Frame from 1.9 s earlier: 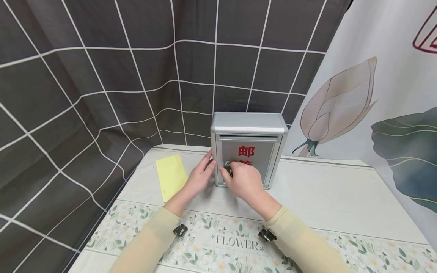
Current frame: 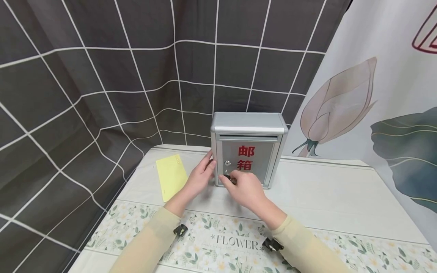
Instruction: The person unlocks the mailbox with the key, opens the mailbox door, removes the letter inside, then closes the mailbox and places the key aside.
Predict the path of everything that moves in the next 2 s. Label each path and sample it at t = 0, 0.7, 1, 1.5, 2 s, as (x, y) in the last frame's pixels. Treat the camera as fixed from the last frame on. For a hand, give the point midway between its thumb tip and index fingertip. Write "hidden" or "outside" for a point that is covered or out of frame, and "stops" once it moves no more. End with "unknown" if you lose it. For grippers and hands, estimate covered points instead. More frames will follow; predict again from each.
bunch of black-headed keys: (230, 178) (238, 211) (241, 216) (235, 219) (229, 221)
right hand: (227, 182) (232, 208) (234, 213) (235, 218) (240, 215)

